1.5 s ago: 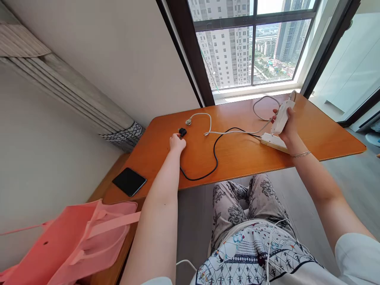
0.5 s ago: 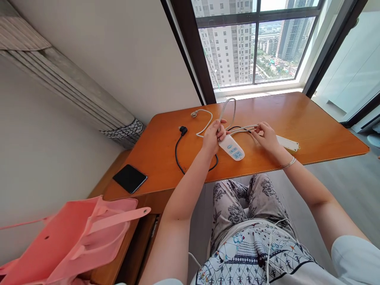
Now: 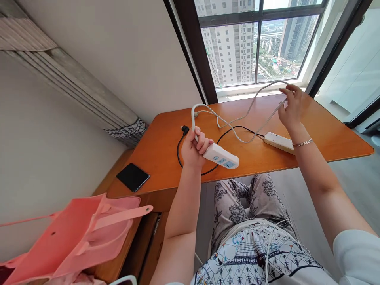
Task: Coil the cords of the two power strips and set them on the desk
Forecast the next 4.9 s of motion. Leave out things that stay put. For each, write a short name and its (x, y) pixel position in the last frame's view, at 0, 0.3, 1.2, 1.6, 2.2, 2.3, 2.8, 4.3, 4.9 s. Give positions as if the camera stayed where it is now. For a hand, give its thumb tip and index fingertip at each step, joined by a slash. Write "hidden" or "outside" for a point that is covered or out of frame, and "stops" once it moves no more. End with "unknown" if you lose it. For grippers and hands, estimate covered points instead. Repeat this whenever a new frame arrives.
white power strip with blue sockets and white cord: (220, 156) (222, 158) (225, 143) (227, 152) (231, 162) (233, 159) (225, 150) (227, 175) (222, 170)
left hand: (193, 124)/(198, 135) (203, 124)/(207, 136) (224, 122)/(224, 119) (234, 123)/(235, 124) (216, 109)/(221, 126) (214, 108)/(221, 125) (189, 104)/(200, 116) (234, 124)/(234, 139) (228, 124)/(228, 136)
right hand: (279, 105)/(275, 94) (277, 125)/(277, 114) (238, 133)/(233, 129) (232, 133)/(232, 136) (246, 112)/(242, 120) (244, 113)/(242, 121) (253, 130)/(250, 126) (234, 127)/(231, 121) (238, 131)/(242, 135)

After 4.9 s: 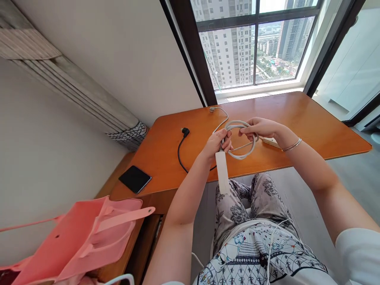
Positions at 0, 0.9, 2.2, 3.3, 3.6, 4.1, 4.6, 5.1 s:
white power strip with blue sockets and white cord: (223, 169) (231, 157) (232, 166) (230, 157) (232, 154) (231, 155) (234, 155) (238, 155)
left hand: (228, 124)/(228, 135) (220, 124)/(226, 129) (219, 124)/(227, 132) (219, 126)/(226, 134) (231, 146)/(230, 151) (229, 148)/(230, 149) (235, 144)/(236, 144) (220, 129)/(213, 122)
right hand: (238, 131)/(241, 135) (242, 122)/(243, 123) (239, 119)/(239, 128) (247, 113)/(242, 122) (252, 111)/(246, 117) (252, 111)/(246, 118) (254, 109)/(246, 117) (251, 111)/(246, 119)

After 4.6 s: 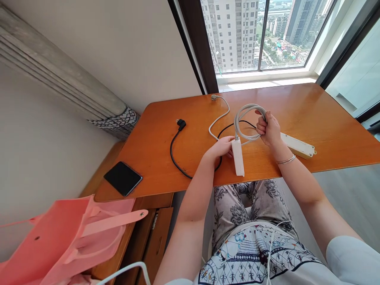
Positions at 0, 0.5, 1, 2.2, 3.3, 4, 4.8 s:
white power strip with blue sockets and white cord: (238, 156) (242, 155) (242, 167) (240, 172) (235, 172) (237, 172) (234, 161)
left hand: (239, 143)/(239, 142) (223, 125)/(215, 115) (222, 123)/(220, 112) (230, 128)/(235, 123) (222, 122)/(221, 123) (223, 122)/(224, 123) (223, 123)/(224, 126)
right hand: (267, 104)/(255, 113) (262, 107)/(254, 115) (247, 116)/(244, 126) (244, 132)/(240, 115) (242, 133)/(241, 131) (250, 114)/(244, 127) (263, 107)/(254, 120)

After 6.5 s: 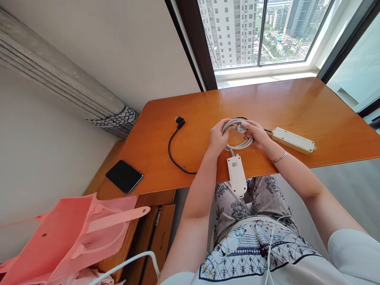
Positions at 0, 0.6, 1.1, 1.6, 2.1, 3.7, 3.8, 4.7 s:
white power strip with blue sockets and white cord: (237, 173) (239, 174) (239, 172) (239, 171) (240, 172) (241, 132) (242, 132) (250, 121)
left hand: (231, 126)/(233, 122) (238, 130)/(232, 126) (234, 126)/(231, 127) (234, 123)/(230, 118) (231, 120)/(234, 120) (233, 125)/(232, 130) (234, 124)/(231, 133) (224, 119)/(240, 121)
right hand: (240, 122)/(240, 125) (236, 129)/(238, 125) (241, 120)/(236, 121) (242, 118)/(241, 114) (245, 118)/(239, 118) (234, 137)/(237, 123) (235, 137)/(238, 125) (249, 113)/(250, 117)

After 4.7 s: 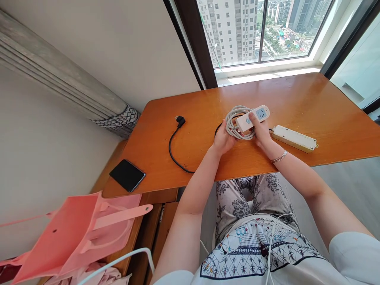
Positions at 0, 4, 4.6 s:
white power strip with blue sockets and white cord: (251, 120) hidden (303, 93)
cream power strip with black cord: (294, 139) (294, 139) (287, 137)
left hand: (224, 117)/(240, 119) (238, 132)/(238, 129) (239, 132)/(241, 126)

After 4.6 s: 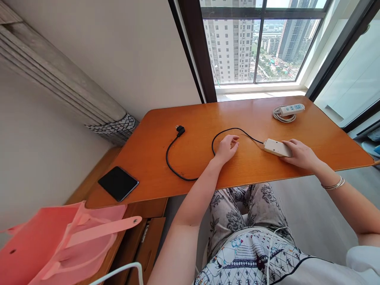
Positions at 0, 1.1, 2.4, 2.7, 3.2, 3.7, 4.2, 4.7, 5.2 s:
cream power strip with black cord: (280, 149) (275, 150) (285, 145) (298, 151) (298, 151) (296, 150) (297, 150) (300, 151) (296, 151)
left hand: (237, 143)/(239, 137) (241, 140)/(244, 132) (173, 141)/(172, 141) (201, 125)/(195, 129) (226, 138)/(221, 140) (237, 142)/(241, 134) (251, 170)/(249, 158) (207, 126)/(229, 139) (219, 133)/(235, 147)
right hand: (282, 156)/(280, 142) (273, 158)/(275, 142) (284, 149)/(283, 138) (260, 146)/(262, 129) (259, 134)/(263, 125) (244, 156)/(245, 159) (255, 154)/(250, 169) (242, 160)/(234, 177) (245, 162)/(245, 157)

